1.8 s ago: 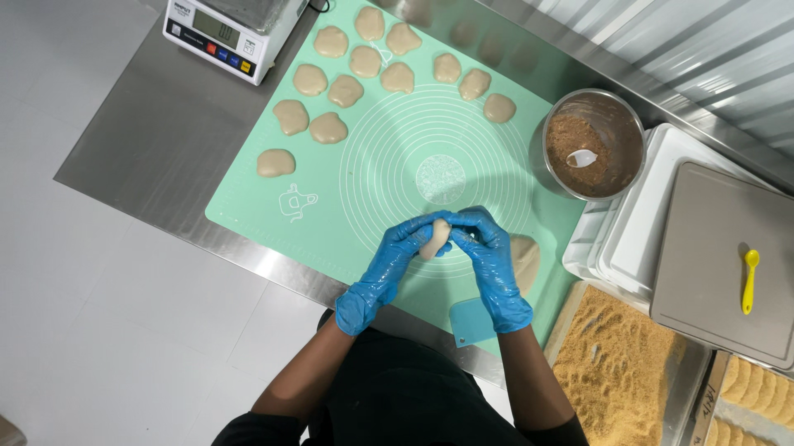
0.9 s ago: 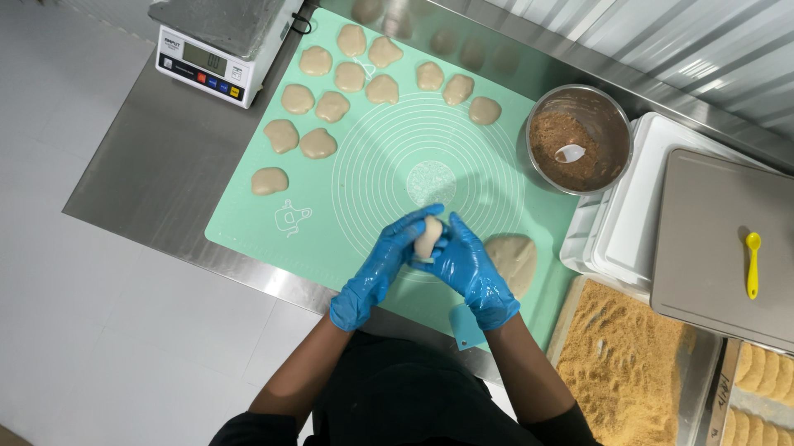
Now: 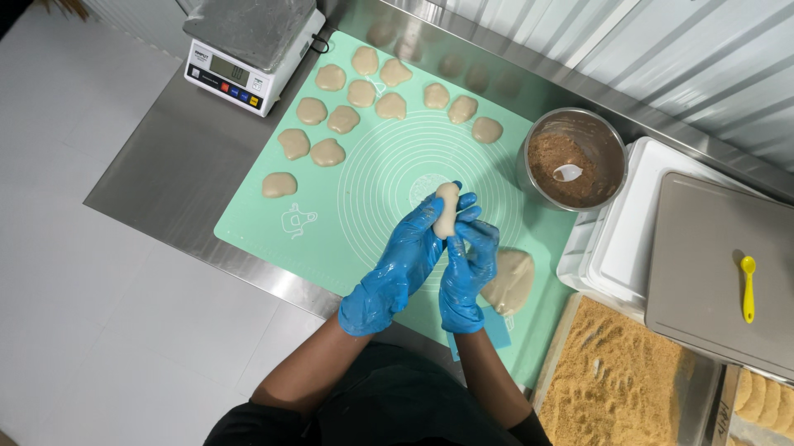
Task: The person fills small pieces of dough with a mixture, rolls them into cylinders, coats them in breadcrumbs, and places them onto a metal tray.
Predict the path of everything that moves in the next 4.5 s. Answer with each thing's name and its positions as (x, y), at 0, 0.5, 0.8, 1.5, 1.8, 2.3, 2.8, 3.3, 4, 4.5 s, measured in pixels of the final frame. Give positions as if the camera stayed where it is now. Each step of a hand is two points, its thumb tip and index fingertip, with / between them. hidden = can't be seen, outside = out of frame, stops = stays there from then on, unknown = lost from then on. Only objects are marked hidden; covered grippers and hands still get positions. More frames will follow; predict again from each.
dough piece shaped into a cylinder: (445, 209) (439, 205) (444, 204) (447, 207) (424, 215) (408, 254) hidden hidden (426, 218) (438, 205)
left hand: (433, 200)/(456, 188) (426, 199)/(452, 192) (435, 206)/(449, 185) (438, 218)/(445, 190) (416, 223)/(415, 196) (396, 258)/(403, 238) (364, 259)/(362, 233) (358, 260)/(361, 237) (361, 258)/(367, 239) (417, 223)/(427, 202)
right hand: (448, 235)/(457, 226) (443, 231)/(457, 224) (443, 238)/(465, 224) (453, 234)/(460, 219) (435, 234)/(436, 214) (414, 266)/(418, 245) (395, 272)/(376, 254) (399, 278)/(379, 265) (424, 231)/(409, 205) (464, 217)/(463, 193)

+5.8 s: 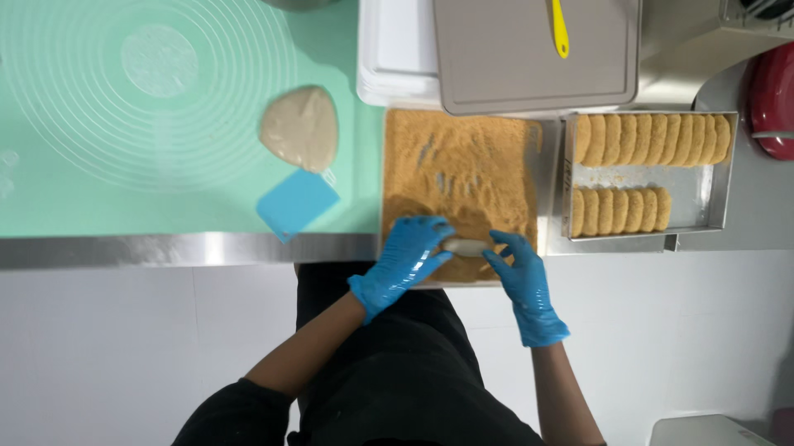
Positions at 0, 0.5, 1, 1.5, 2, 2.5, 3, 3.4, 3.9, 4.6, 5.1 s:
dough piece shaped into a cylinder: (466, 248) (470, 201) (455, 218) (453, 222) (457, 225) (458, 213) (493, 219) (653, 190) (677, 194) (697, 197) hidden
left hand: (448, 253)/(451, 226) (460, 211)/(464, 189) (449, 219)/(450, 195) (423, 256)/(421, 206) (438, 239)/(447, 200) (449, 230)/(445, 200) (480, 209)/(482, 201) (637, 178)/(637, 171) (662, 170)/(663, 169) (585, 192)/(583, 162) (188, 188)/(188, 162)
right hand: (488, 252)/(495, 231) (477, 213)/(477, 194) (464, 223)/(458, 198) (475, 259)/(491, 209) (460, 241)/(473, 200) (461, 229)/(465, 196) (508, 213)/(496, 200) (652, 196)/(646, 186) (678, 196)/(676, 187) (604, 212)/(595, 185) outside

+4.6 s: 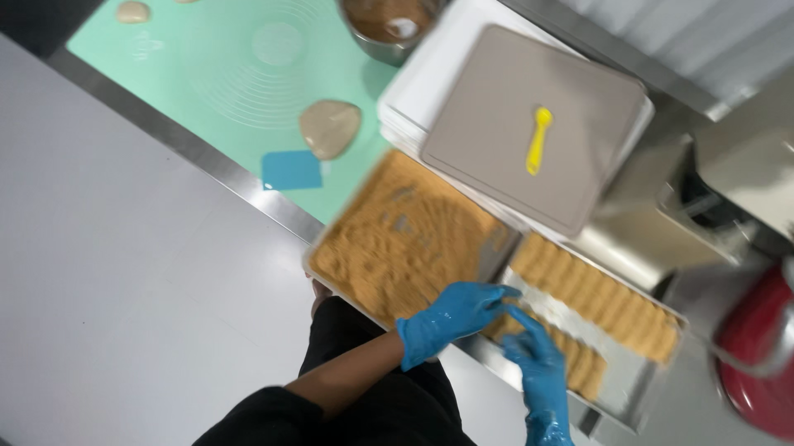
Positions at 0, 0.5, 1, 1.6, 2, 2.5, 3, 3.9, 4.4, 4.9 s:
white plastic spoon: (402, 27) (402, 27) (402, 27) (402, 27) (402, 27) (385, 20) (378, 4) outside outside outside
left hand: (497, 313)/(511, 289) (206, 124)/(221, 112) (145, 73)/(164, 69) outside outside outside outside outside outside outside
right hand: (508, 343)/(514, 317) (310, 39)/(322, 18) outside outside outside (395, 20)/(399, 10) (370, 1)/outside outside (367, 25)/(371, 23) outside

